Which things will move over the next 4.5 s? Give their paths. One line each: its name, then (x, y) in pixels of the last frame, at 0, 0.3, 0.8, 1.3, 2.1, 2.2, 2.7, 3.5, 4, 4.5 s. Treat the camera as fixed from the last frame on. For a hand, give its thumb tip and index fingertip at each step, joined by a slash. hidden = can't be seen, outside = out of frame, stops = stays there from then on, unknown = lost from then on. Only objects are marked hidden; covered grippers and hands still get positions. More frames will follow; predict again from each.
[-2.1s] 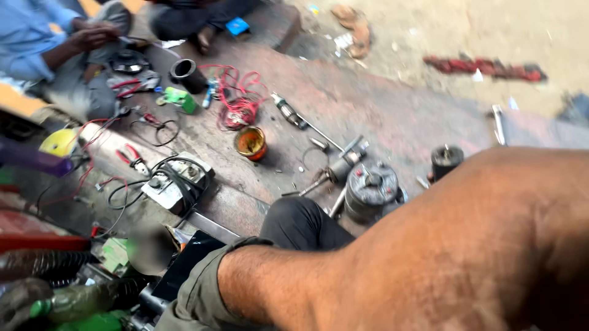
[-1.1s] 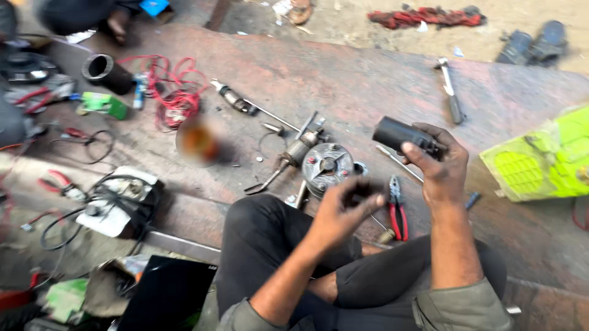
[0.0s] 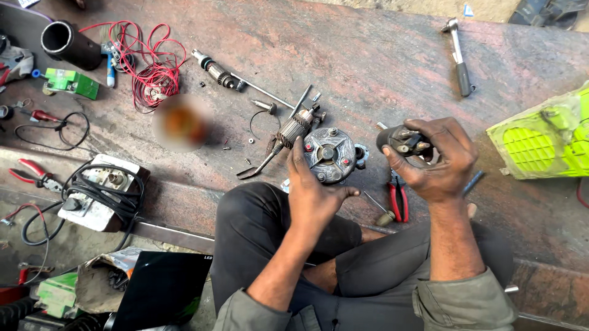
black cylindrical solenoid: (405, 143) (405, 144) (394, 146) (378, 166) (394, 148) (389, 148) (382, 148) (368, 155) (368, 153) (363, 152)
left hand: (358, 191)/(295, 139) (349, 176)/(299, 131) (344, 176)/(314, 169) (365, 179)/(375, 175) (368, 185)/(352, 165) (374, 188)/(354, 168) (370, 186)/(359, 175) (369, 187)/(360, 177) (378, 197)/(358, 175) (377, 203)/(354, 175)
right hand: (386, 147)/(410, 125) (387, 147)/(411, 129) (388, 138)/(404, 131) (375, 161)/(390, 143) (391, 146)/(396, 138) (387, 146)/(394, 138) (375, 147)/(384, 138) (356, 158)/(374, 145) (356, 164)/(367, 137) (357, 164)/(364, 141)

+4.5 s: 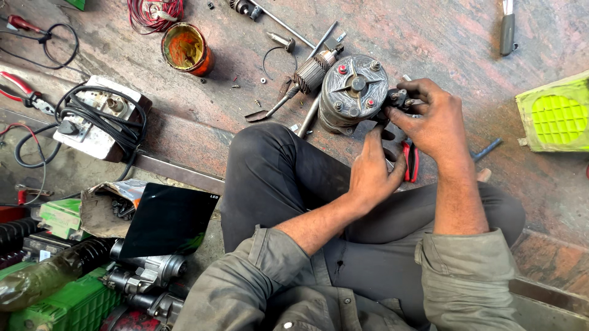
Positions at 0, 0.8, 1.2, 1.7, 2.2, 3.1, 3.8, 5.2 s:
black and red starter motor: (353, 93) (346, 89) (362, 86) (358, 96) (364, 99) (350, 95) (346, 95) (342, 104)
black cylindrical solenoid: (398, 99) (399, 100) (399, 100) (406, 111) (411, 122) (389, 105) (386, 110) hidden
left hand: (402, 157)/(382, 125) (411, 116)/(409, 97) (371, 76)/(355, 53) (233, 80)/(226, 71) (258, 89)/(258, 87) (348, 65)/(336, 35) (339, 63)/(353, 53) (308, 47)/(331, 62)
right hand: (389, 112)/(401, 87) (395, 110)/(404, 86) (390, 116)/(395, 88) (393, 142)/(405, 103) (399, 147)/(415, 127) (380, 133)/(400, 106) (363, 117)/(365, 109) (369, 128)/(384, 109)

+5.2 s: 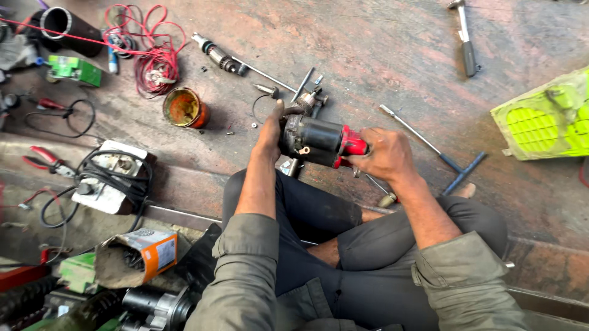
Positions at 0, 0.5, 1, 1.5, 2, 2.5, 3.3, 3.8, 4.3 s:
black and red starter motor: (322, 140) (328, 142) (334, 137) (334, 133) (332, 131) (332, 131) (332, 131) (333, 130) (328, 134)
left hand: (284, 96)/(308, 105) (309, 117)/(303, 103) (326, 165)/(331, 131) (323, 165)/(333, 133) (322, 165)/(332, 134) (320, 163)/(325, 139) (321, 158)/(323, 144) (322, 158)/(325, 142) (313, 164)/(319, 139)
right hand: (349, 159)/(360, 140) (356, 161)/(364, 132) (386, 159)/(374, 147) (362, 139)/(365, 135) (370, 147)/(369, 140) (368, 149)/(369, 141) (358, 152)/(358, 147) (357, 150)/(355, 146) (353, 148)/(351, 145)

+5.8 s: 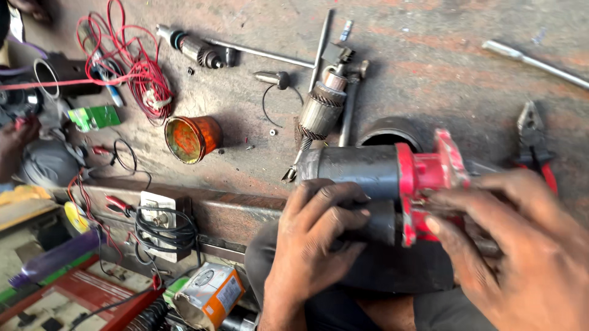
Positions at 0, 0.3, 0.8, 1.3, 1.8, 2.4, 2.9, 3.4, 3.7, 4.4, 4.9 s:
black and red starter motor: (373, 173) (373, 173) (372, 173) (372, 177) (371, 183) (371, 187) (380, 188) (374, 187) (372, 184) (372, 191) (370, 185)
black cylindrical solenoid: (375, 222) (375, 226) (380, 221) (383, 220) (387, 214) (392, 208) (400, 197) (401, 193) (403, 192) (397, 199) (397, 197)
left hand: (362, 239)/(358, 217) (363, 241)/(361, 220) (368, 245)/(369, 214) (392, 245)/(398, 204) (404, 228)/(405, 194) (403, 221)/(409, 190) (399, 214)/(410, 176) (403, 211)/(413, 173) (400, 208)/(408, 171) (408, 225)/(417, 180) (421, 217)/(412, 179)
right hand: (435, 226)/(439, 198) (432, 236)/(433, 198) (432, 236)/(430, 204) (442, 194)/(441, 181) (429, 168)/(425, 151) (446, 153)/(429, 136) (445, 129)/(433, 114) (453, 129)/(443, 114) (447, 117)/(446, 104) (452, 120)/(441, 107) (455, 112)/(444, 99)

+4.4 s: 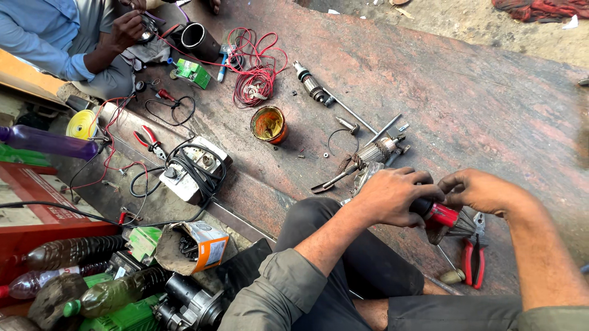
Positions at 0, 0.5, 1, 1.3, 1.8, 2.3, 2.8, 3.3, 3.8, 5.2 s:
left hand: (418, 228)/(439, 196) (429, 224)/(435, 197) (428, 225)/(435, 197) (428, 225)/(436, 198) (429, 225)/(434, 194) (429, 224)/(435, 194) (430, 223)/(435, 193) (434, 222)/(436, 191) (410, 222)/(424, 184) (418, 226)/(439, 195)
right hand: (444, 202)/(438, 195) (445, 200)/(440, 192) (441, 202)/(440, 194) (437, 201)/(432, 196) (441, 199)/(439, 193) (445, 199)/(440, 191) (452, 201)/(457, 192) (451, 201)/(449, 190) (450, 206)/(449, 194) (444, 209)/(441, 201)

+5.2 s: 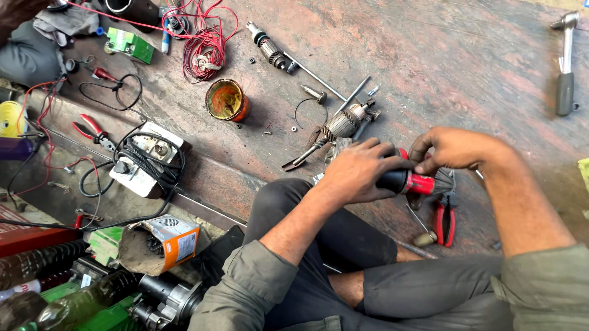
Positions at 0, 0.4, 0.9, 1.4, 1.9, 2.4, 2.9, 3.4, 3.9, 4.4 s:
left hand: (389, 197)/(409, 163) (388, 197)/(407, 163) (388, 195)/(407, 163) (389, 194)/(410, 163) (387, 201)/(401, 160) (371, 200)/(384, 164) (365, 199)/(387, 165) (363, 198)/(389, 166) (365, 202)/(389, 169) (392, 205)/(416, 169)
right hand: (416, 173)/(412, 165) (417, 170)/(413, 162) (419, 173)/(415, 163) (416, 172)/(413, 162) (422, 173)/(415, 164) (408, 206)/(422, 174) (402, 208)/(416, 179) (409, 209)/(418, 178) (410, 204)/(415, 176) (421, 182)/(413, 173)

